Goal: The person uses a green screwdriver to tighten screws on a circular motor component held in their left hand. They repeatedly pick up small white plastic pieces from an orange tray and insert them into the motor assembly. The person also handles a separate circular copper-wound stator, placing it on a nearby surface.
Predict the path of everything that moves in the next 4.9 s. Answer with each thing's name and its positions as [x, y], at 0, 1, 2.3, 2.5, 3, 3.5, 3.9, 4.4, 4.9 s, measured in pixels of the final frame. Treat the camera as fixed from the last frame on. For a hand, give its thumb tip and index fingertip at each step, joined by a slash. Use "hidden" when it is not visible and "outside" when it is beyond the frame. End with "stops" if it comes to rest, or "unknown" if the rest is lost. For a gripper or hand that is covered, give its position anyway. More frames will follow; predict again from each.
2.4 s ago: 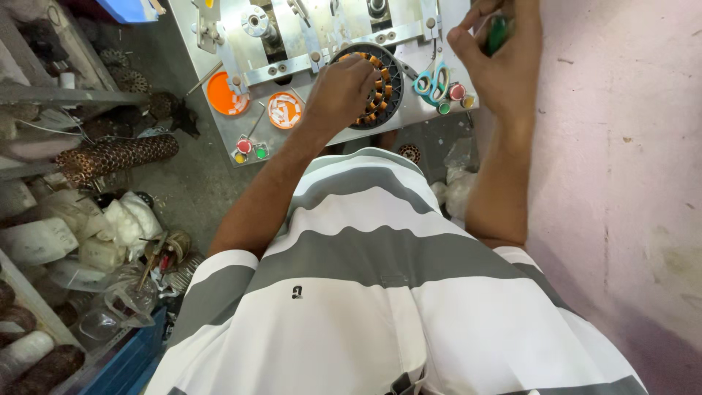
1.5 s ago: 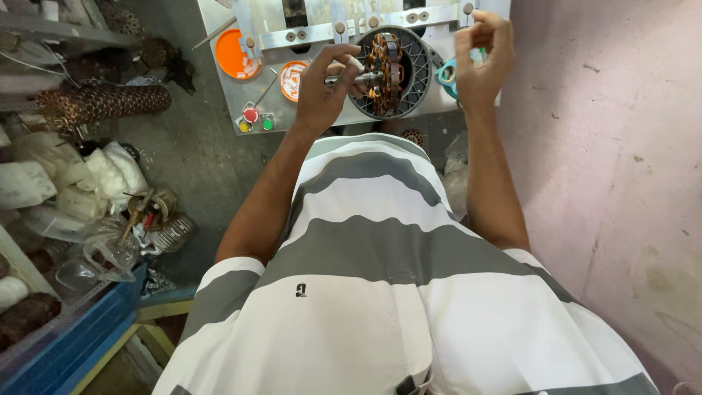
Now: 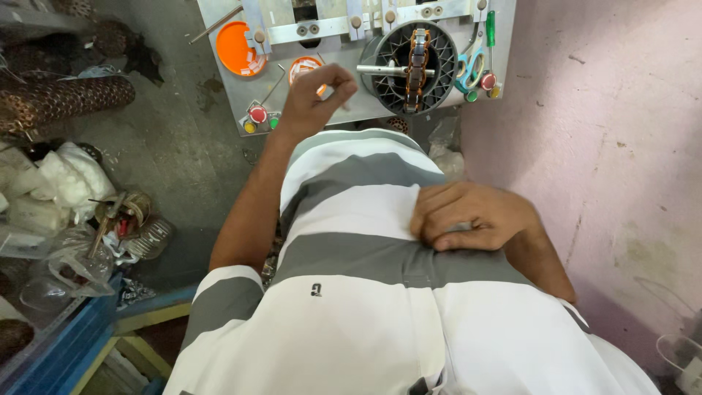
copper-wound stator with shaft: [416, 71] [412, 67] [405, 67] [406, 58] [393, 56] stops
left hand: [354, 87]/[350, 87] [387, 80]/[387, 75] [413, 69]/[412, 65] [410, 65]/[408, 65] [393, 60]/[389, 60] [392, 62]/[387, 56] [396, 60]/[393, 55] stops
right hand: [440, 249]/[436, 245] [419, 105]/[425, 101] [453, 54]/[464, 45] [446, 43]/[463, 31] [444, 18]/[456, 14] [418, 69]/[410, 56] [411, 64]/[413, 62] [416, 54]/[417, 52] [413, 68]/[414, 65]

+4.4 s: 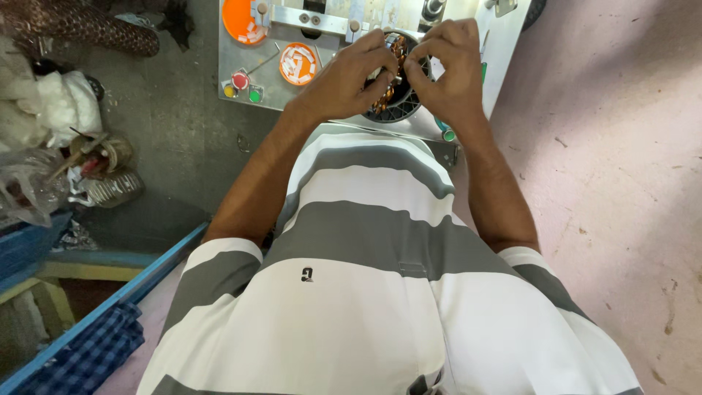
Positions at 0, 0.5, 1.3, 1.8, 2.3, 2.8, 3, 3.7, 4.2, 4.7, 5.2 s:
copper-wound stator with shaft: [389, 75] [391, 76] [398, 77] [398, 79] [393, 78] [398, 85] [394, 92] [415, 82] [419, 84] [424, 79] [429, 88]
small white wad: hidden hidden hidden hidden hidden [387, 69] [402, 52] hidden hidden [377, 76] [378, 71]
left hand: [388, 78]/[390, 72] [388, 79]/[390, 72] [394, 78]/[397, 72] [396, 83]/[397, 77] [389, 84]/[391, 79] [397, 77]/[396, 71] [401, 71]/[403, 67] [420, 82]/[428, 60] [397, 72]/[385, 67] [380, 72]/[375, 59] [379, 90]/[373, 86]
right hand: [409, 75]/[410, 73] [404, 87]/[405, 84] [408, 88]/[413, 87] [418, 79]/[421, 80] [416, 81]/[420, 82] [417, 91]/[424, 94] [413, 96]/[418, 93] [433, 67]/[436, 60] [433, 81]/[442, 59] [402, 113]/[466, 60] [415, 103]/[463, 74]

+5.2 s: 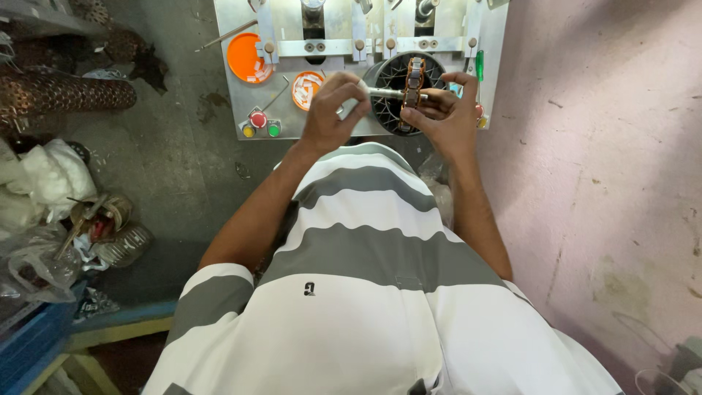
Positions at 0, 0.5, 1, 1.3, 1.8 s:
small white wad: [361, 87] [347, 100] [396, 94] [396, 95] hidden
left hand: [365, 104]/[359, 101] [344, 118]/[343, 111] [390, 103]/[392, 94] [388, 105]/[388, 95] [344, 82]/[339, 76]
right hand: [402, 110]/[445, 75] [380, 130]/[375, 125] [422, 107]/[427, 102] [424, 103]/[428, 101] [434, 89]/[441, 84]

